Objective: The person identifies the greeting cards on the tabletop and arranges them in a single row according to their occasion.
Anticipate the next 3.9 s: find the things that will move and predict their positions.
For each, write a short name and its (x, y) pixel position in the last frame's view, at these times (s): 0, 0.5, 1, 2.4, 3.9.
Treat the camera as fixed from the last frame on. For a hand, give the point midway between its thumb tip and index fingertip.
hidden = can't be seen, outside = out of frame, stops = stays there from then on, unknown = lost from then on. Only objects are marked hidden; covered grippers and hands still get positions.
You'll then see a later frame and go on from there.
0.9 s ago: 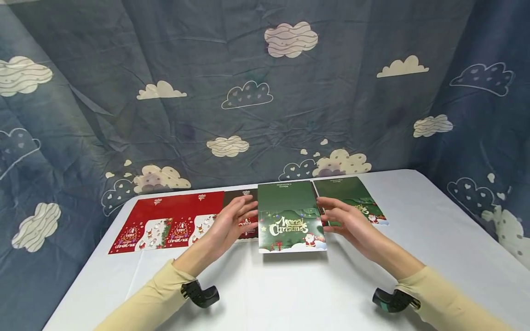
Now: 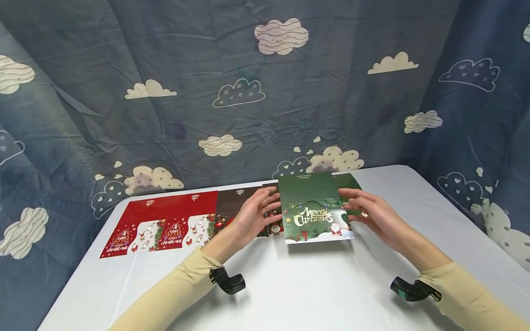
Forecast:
green Merry Christmas card: (314, 208) (334, 203) (353, 196) (387, 185) (393, 192)
left hand: (280, 188) (301, 188) (322, 181) (359, 166) unknown
right hand: (350, 194) (369, 188) (390, 177) (423, 165) unknown

